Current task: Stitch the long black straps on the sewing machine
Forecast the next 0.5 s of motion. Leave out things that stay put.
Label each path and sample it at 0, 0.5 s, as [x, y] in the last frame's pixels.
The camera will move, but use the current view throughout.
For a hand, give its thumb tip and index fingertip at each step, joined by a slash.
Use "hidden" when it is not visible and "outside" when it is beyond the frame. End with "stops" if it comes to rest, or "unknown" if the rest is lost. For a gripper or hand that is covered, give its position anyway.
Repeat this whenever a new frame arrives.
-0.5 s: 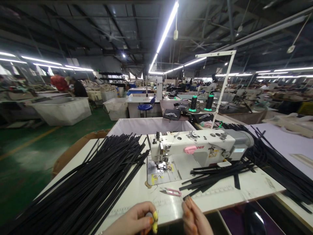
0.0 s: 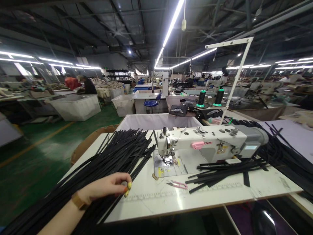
bobbin with black thread: [124, 185] [168, 198]
left hand: [129, 188]/[130, 188] [173, 205]/[177, 205]

